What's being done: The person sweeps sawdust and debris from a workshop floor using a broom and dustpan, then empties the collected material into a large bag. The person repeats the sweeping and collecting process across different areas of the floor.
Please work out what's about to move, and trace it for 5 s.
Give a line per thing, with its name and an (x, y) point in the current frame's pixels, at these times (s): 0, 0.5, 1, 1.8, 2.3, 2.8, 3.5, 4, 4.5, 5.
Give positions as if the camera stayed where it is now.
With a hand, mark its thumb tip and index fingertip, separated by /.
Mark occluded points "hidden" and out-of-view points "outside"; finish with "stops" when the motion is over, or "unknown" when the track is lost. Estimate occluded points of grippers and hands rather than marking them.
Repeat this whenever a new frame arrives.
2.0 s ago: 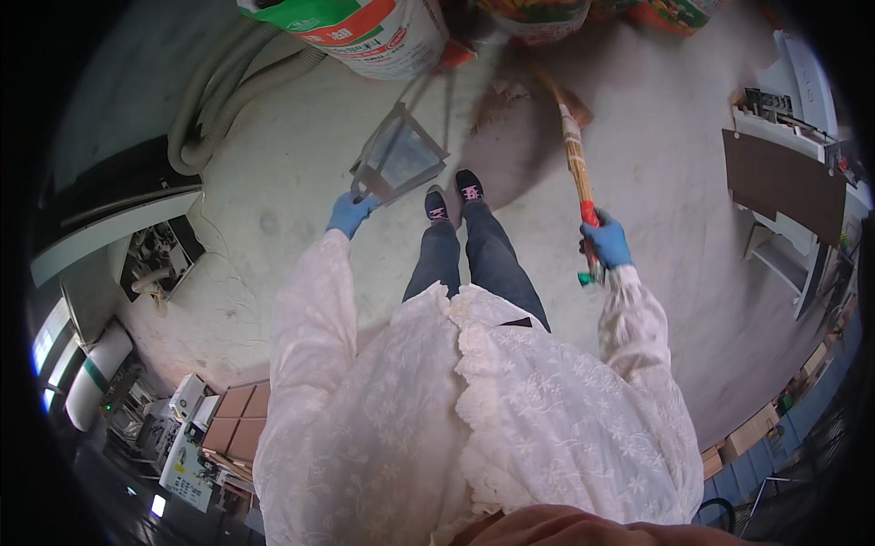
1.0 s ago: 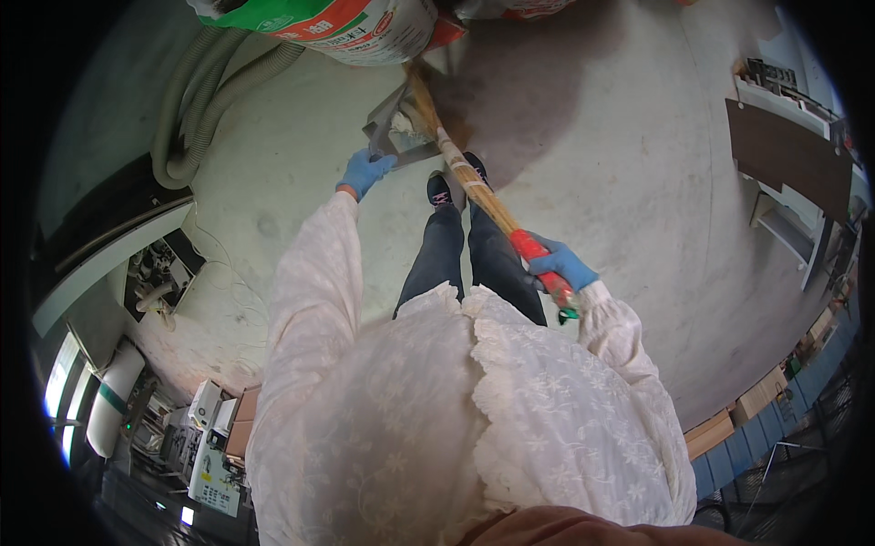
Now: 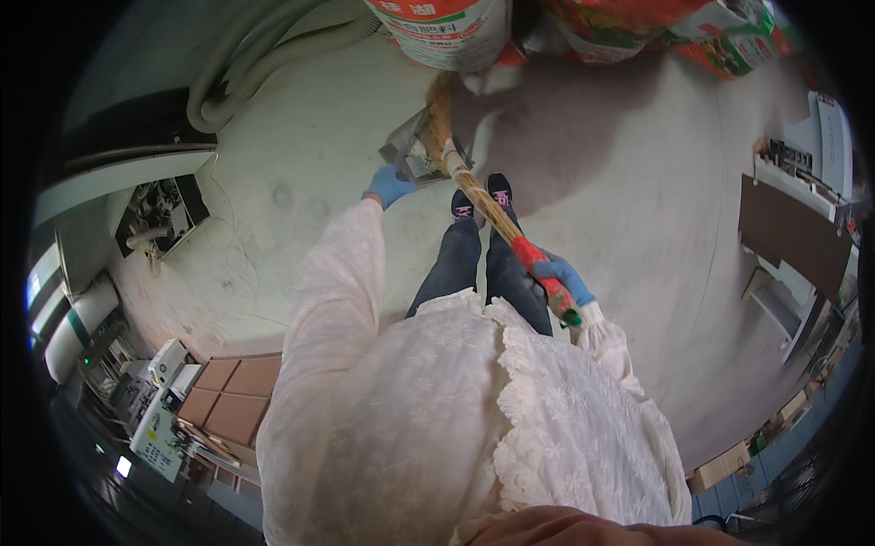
straw broom with red handle: (462, 175) (527, 193) (528, 163) (239, 183) (177, 268) (170, 310) (162, 306) (162, 327) (161, 312) (142, 315)
long-handled metal dustpan: (413, 150) (388, 175) (332, 235) (294, 293) (275, 306) (255, 319) (224, 320) (209, 312) (197, 330) (186, 329)
left hand: (415, 186)/(406, 180) (372, 218)/(361, 211) (304, 271)/(312, 274) (291, 310)/(301, 308) (286, 330)/(293, 324) (269, 345)/(272, 339) (233, 355)/(233, 351) (222, 348)/(220, 344) (203, 354)/(201, 348) (185, 357)/(185, 350)
right hand: (536, 269)/(523, 250) (568, 276)/(564, 254) (557, 204)/(558, 205) (272, 174)/(283, 171) (174, 247)/(183, 239) (164, 294)/(170, 287) (155, 292)/(157, 287) (147, 305)/(153, 300) (148, 300)/(151, 297) (127, 299)/(131, 295)

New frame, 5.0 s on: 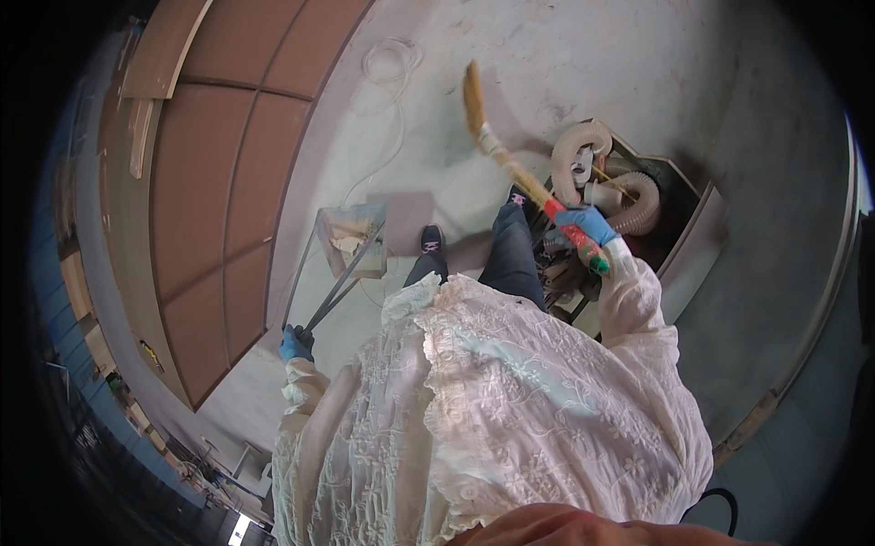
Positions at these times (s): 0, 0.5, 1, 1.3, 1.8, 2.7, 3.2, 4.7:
straw broom with red handle: (499, 154) (555, 118) (444, 79) (480, 60) outside outside outside outside
long-handled metal dustpan: (350, 244) (386, 239) (392, 198) (374, 145) (387, 84) (423, 37) outside outside
left hand: (286, 323)/(298, 327) (307, 318)/(325, 322) (318, 245)/(330, 254) (304, 211)/(317, 220) (301, 136)/(314, 139) (328, 58)/(343, 69) outside outside
right hand: (558, 218)/(554, 210) (589, 163)/(589, 165) (515, 105)/(512, 115) (532, 81)/(534, 89) outside/(606, 3) outside (623, 23)/(613, 33) outside

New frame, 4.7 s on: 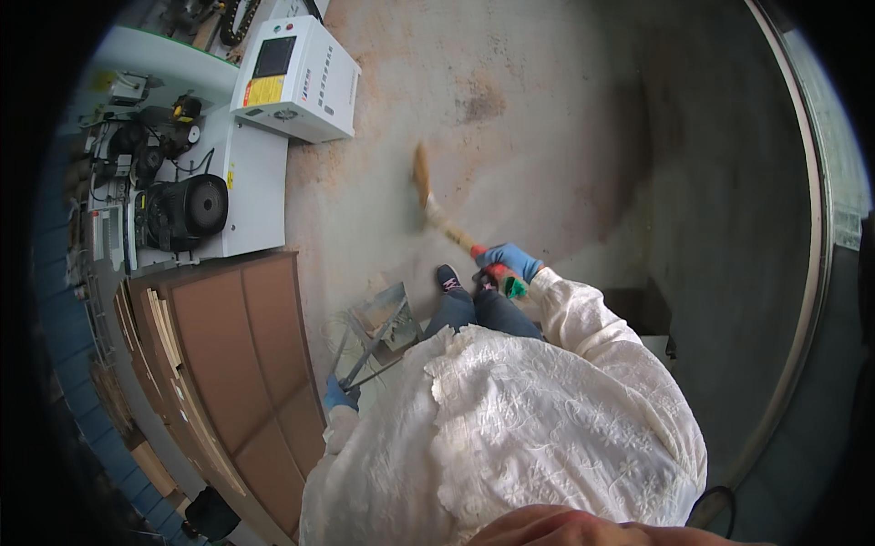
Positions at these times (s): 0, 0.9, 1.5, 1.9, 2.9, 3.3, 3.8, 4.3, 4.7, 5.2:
straw broom with red handle: (439, 220) (487, 86) (455, 46) (526, 41) (431, 5) outside outside outside outside outside
long-handled metal dustpan: (384, 325) (375, 250) (411, 196) (428, 173) (421, 120) (414, 70) outside outside outside outside
left hand: (329, 372)/(343, 379) (338, 311)/(352, 318) (342, 255)/(359, 266) (347, 226)/(362, 233) (364, 150)/(379, 158) (357, 90)/(368, 99) (362, 8)/(370, 14) outside outside outside
right hand: (480, 262)/(477, 265) (514, 111)/(518, 115) (494, 63)/(491, 71) (547, 62)/(542, 66) (457, 12)/(456, 17) outside outside outside outside outside

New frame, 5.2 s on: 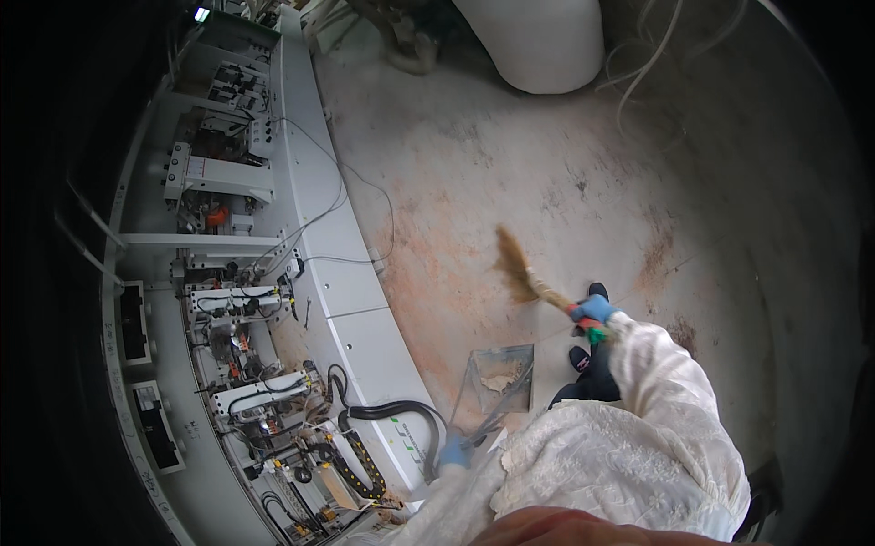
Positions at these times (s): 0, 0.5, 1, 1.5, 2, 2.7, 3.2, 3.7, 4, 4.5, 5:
straw broom with red handle: (537, 287) (551, 187) (453, 139) (445, 110) (590, 153) (708, 226) (704, 202) (691, 307) (636, 246) (535, 191) (663, 303)
long-handled metal dustpan: (499, 382) (476, 307) (433, 236) (428, 210) (472, 205) (552, 202) (566, 228) (541, 220) (514, 218) (479, 242) (554, 231)
left hand: (462, 432)/(465, 438) (416, 357)/(422, 362) (390, 285)/(394, 291) (384, 257)/(386, 264) (408, 223)/(411, 231) (461, 205)/(462, 213) (471, 205)/(473, 215) (455, 212)/(454, 222) (434, 220)/(434, 230) (420, 223)/(417, 233) (492, 203)/(484, 212)
right hand: (571, 316)/(572, 316) (613, 271)/(605, 265) (495, 192)/(500, 198) (456, 137)/(461, 140) (607, 218)/(611, 219) (685, 306)/(684, 304) (698, 250)/(696, 255) (653, 358)/(652, 359) (602, 338)/(609, 331) (523, 230)/(527, 234) (631, 364)/(633, 362)

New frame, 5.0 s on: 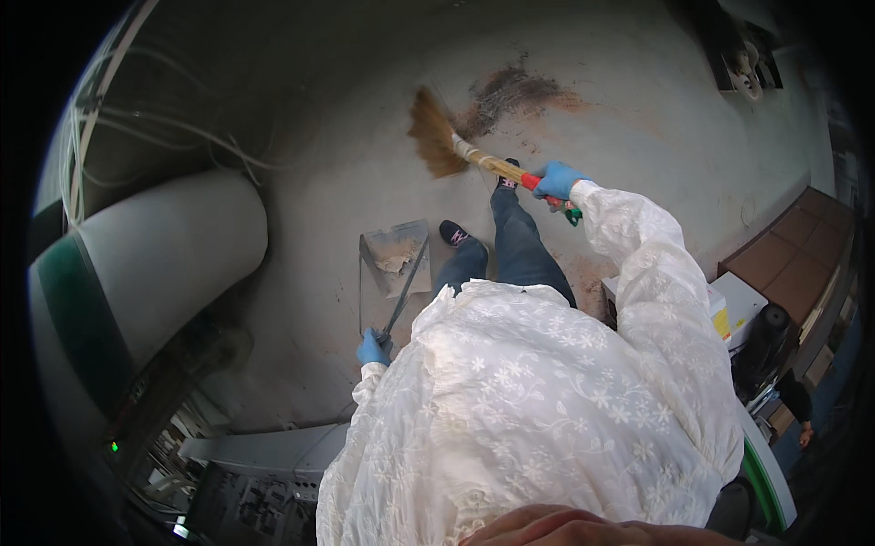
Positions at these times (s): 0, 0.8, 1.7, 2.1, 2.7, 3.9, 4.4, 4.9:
straw broom with red handle: (469, 152) (533, 28) (565, 67) (578, 80) (527, 85) (509, 95) (522, 72) (599, 169)
long-handled metal dustpan: (395, 261) (451, 108) (455, 80) (472, 73) (490, 70) (474, 73) (468, 58) (532, 17)
left hand: (368, 325)/(378, 332) (360, 171)/(365, 177) (410, 85)/(403, 95) (441, 88)/(431, 89) (469, 80)/(457, 81) (446, 74)/(437, 71) (423, 47)/(420, 47) (460, 7)/(463, 6)
right hand: (535, 194)/(534, 187) (557, 80)/(550, 76) (572, 160)/(570, 163) (563, 138)/(562, 143) (521, 166)/(524, 167) (489, 175)/(490, 169) (584, 233)/(571, 211) (602, 295)/(596, 282)

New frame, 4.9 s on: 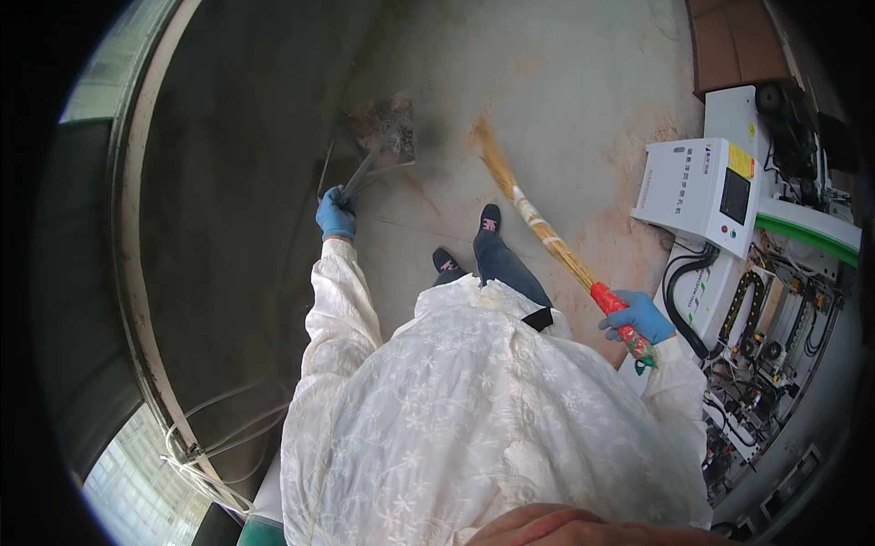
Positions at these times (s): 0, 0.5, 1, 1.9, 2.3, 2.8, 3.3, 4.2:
straw broom with red handle: (537, 224) (601, 190) (603, 111) (680, 26) outside outside hidden hidden
long-handled metal dustpan: (377, 135) (443, 52) (507, 3) outside outside hidden hidden hidden
left hand: (334, 189)/(334, 185) (357, 100)/(363, 100) outside outside unknown
right hand: (611, 321)/(605, 302) (620, 254)/(618, 254) (613, 171)/(610, 175) (681, 44)/(678, 49) (695, 9)/(691, 13) outside unknown

